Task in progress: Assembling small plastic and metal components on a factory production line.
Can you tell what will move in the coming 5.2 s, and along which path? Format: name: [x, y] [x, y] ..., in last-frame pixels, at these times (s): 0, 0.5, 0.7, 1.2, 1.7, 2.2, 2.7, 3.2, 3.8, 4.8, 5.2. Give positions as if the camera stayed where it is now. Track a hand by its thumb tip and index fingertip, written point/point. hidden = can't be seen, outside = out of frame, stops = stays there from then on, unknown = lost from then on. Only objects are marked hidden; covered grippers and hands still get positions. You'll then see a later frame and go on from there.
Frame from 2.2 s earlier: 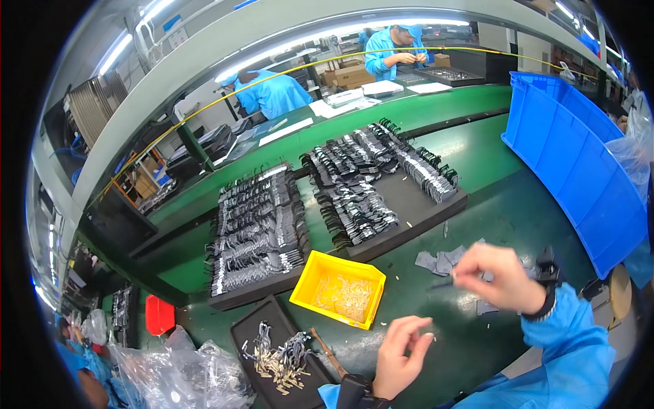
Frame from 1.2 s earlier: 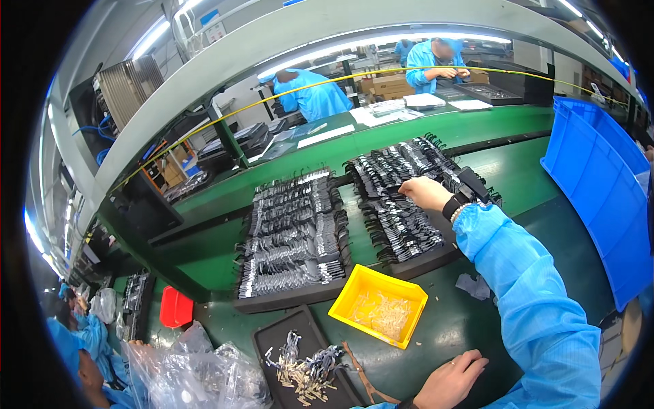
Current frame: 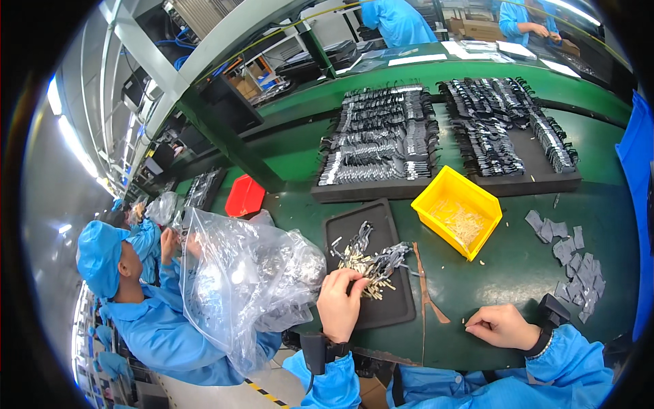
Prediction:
thin black flex cable strip: hidden hidden [350, 272] [413, 294] [492, 240] [476, 218] [466, 239] [458, 223] [461, 226] [459, 229] [466, 227]
left hand: [362, 280]/[356, 278] [357, 269]/[354, 271] [346, 261]/[352, 271] [405, 277]/[401, 281] [480, 254]/[482, 253] [464, 239]/[466, 231] [461, 246]/[460, 236] [450, 240]/[451, 231] [456, 242]/[455, 236] [450, 238]/[443, 225] [453, 239]/[443, 225]
right hand: [470, 332]/[473, 329] [471, 331]/[473, 326] [469, 331]/[471, 326] [470, 311]/[466, 298] [506, 224]/[504, 231] [488, 217]/[482, 226] [473, 242]/[475, 232] [481, 233]/[483, 227] [477, 237]/[481, 233] [480, 229]/[490, 227] [480, 234]/[483, 229]

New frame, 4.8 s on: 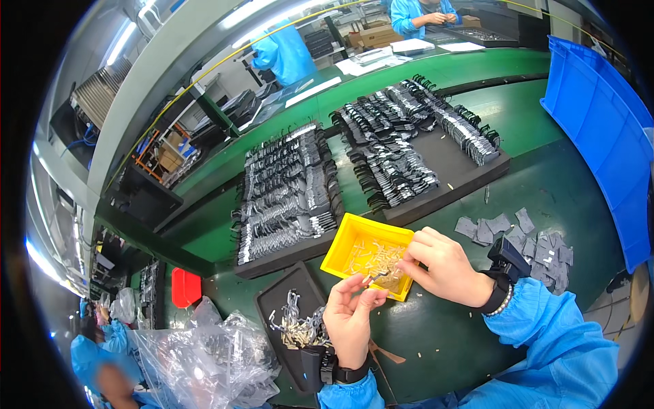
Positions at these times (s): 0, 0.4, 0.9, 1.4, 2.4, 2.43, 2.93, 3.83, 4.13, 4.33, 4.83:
thin black flex cable strip: [379, 276] [384, 274] [395, 292] [391, 282] [397, 292] [397, 292] [401, 289] [385, 290] [393, 296] [395, 296] [395, 288]
left hand: [372, 289]/[362, 276] [375, 289]/[361, 277] [385, 296]/[371, 289] [384, 293]/[381, 284] [389, 299]/[386, 290] [389, 299]/[385, 289] [389, 297]/[378, 278] [383, 294]/[370, 289] [387, 297]/[374, 293] [387, 296]/[377, 292] [393, 297]/[385, 285]
right hand: [402, 268]/[413, 262] [400, 279]/[402, 272] [399, 291]/[395, 287] [405, 261]/[407, 257] [402, 286]/[404, 281] [403, 280]/[406, 275] [406, 259]/[405, 254] [401, 293]/[406, 287] [402, 299]/[407, 291] [403, 292]/[410, 285] [401, 276]/[407, 269]

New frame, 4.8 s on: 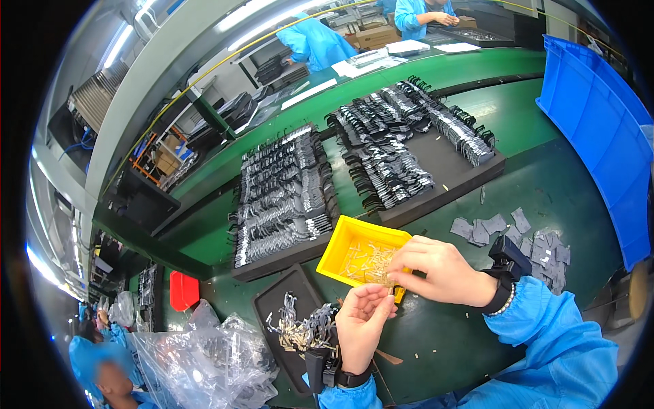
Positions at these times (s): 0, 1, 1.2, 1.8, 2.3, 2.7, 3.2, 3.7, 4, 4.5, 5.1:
thin black flex cable strip: [391, 289] [385, 296] [386, 298] [451, 369] [526, 334] [541, 264] [502, 243] [470, 284] [467, 287] [465, 290] [467, 297]
small gray fabric patch: hidden hidden hidden hidden hidden [476, 291] [446, 296] [454, 304] [455, 307] [460, 308] [461, 311]
left hand: [389, 298]/[381, 287] [392, 298]/[380, 284] [390, 301]/[378, 289] [443, 352]/[448, 321] [518, 294]/[518, 272] [478, 298]/[473, 291] [437, 285]/[463, 277] [449, 302]/[449, 281] [449, 301]/[450, 290] [450, 299]/[455, 295] [452, 302]/[456, 298]
right hand: [396, 277]/[403, 270] [404, 261]/[407, 257] [411, 275]/[407, 266] [462, 376]/[458, 379] [530, 344]/[527, 348] [540, 275]/[530, 273] [507, 256]/[495, 258] [475, 296]/[469, 301] [469, 300]/[466, 305] [469, 301]/[463, 310] [468, 303]/[463, 311]

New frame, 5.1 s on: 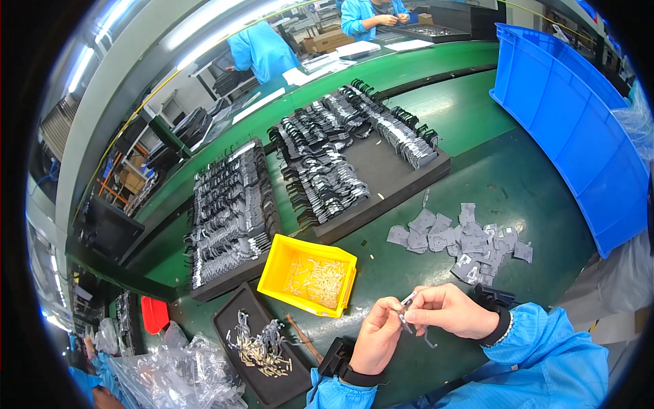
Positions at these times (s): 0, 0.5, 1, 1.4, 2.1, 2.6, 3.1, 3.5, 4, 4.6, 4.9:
thin black flex cable strip: [411, 308] [411, 308] [411, 308] [411, 308] [409, 307] [407, 307] [405, 304] [405, 302] [406, 303] [390, 319] [386, 309]
small gray fabric patch: [406, 322] [406, 322] [407, 323] [407, 323] [404, 322] [406, 323] [405, 321] [401, 314] [402, 316] [386, 320] [383, 311]
left hand: [396, 313]/[400, 309] [396, 313]/[400, 309] [398, 312]/[400, 308] [401, 315]/[402, 310] [395, 313]/[399, 308] [400, 315]/[401, 311] [397, 312]/[398, 307] [408, 319]/[401, 307] [406, 318]/[402, 310] [388, 315]/[386, 316] [381, 309]/[380, 306]
right hand: [411, 315]/[407, 322] [409, 316]/[408, 322] [408, 317]/[409, 323] [408, 318]/[409, 323] [409, 320]/[407, 322] [410, 322]/[409, 323] [408, 319]/[406, 318] [415, 312]/[409, 312] [414, 311]/[410, 313] [412, 305]/[413, 301] [402, 324]/[402, 311]

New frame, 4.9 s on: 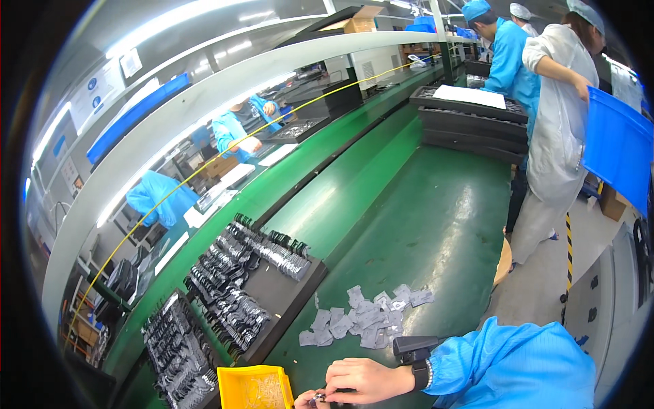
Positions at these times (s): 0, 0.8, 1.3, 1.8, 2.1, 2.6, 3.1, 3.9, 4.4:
thin black flex cable strip: [320, 396] [322, 383] [323, 392] [330, 393] [330, 393] [330, 389] [333, 389] outside outside
small gray fabric patch: [319, 398] [331, 389] [330, 397] [335, 400] [334, 398] [338, 400] [344, 401] outside [342, 403]
left hand: [320, 397]/[318, 395] [331, 391]/[326, 386] [340, 396]/[331, 394] [345, 396]/[337, 394] [343, 395]/[336, 393] [332, 396]/[321, 380] [338, 397]/[333, 390] [339, 398]/[352, 384] [329, 393]/[350, 382]
right hand: [335, 402]/[330, 393] [343, 400]/[330, 382] [343, 394]/[341, 389] [347, 396]/[344, 393] [347, 396]/[342, 393] [344, 392]/[337, 389] [349, 397]/[339, 394] [350, 400]/[341, 399] [350, 390]/[344, 388]

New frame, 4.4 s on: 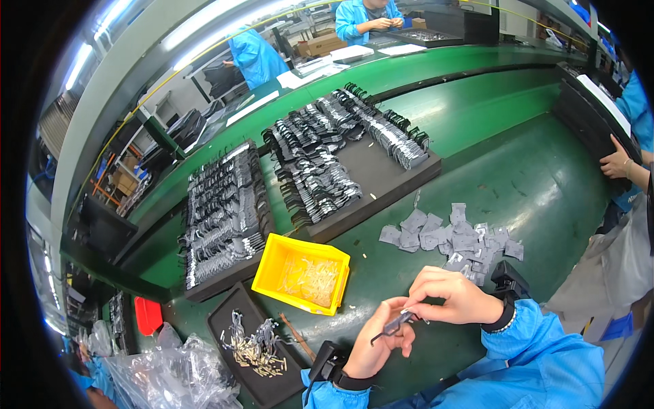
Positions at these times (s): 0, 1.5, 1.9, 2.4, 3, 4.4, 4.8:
thin black flex cable strip: [386, 331] [371, 319] [373, 320] [374, 322] stops
small gray fabric patch: [395, 324] [383, 307] [384, 308] [383, 310] [383, 315] [381, 320] [378, 319]
left hand: [387, 307]/[411, 302] [389, 307]/[382, 298] [396, 309]/[392, 293] [394, 310]/[392, 296] [396, 316]/[394, 305] [395, 321]/[393, 312] [388, 320]/[387, 311]
right hand: [415, 313]/[412, 308] [408, 309]/[408, 301] [408, 309]/[408, 300] [407, 313]/[404, 300] [409, 317]/[405, 310] [407, 324]/[399, 313] [407, 324]/[407, 320]

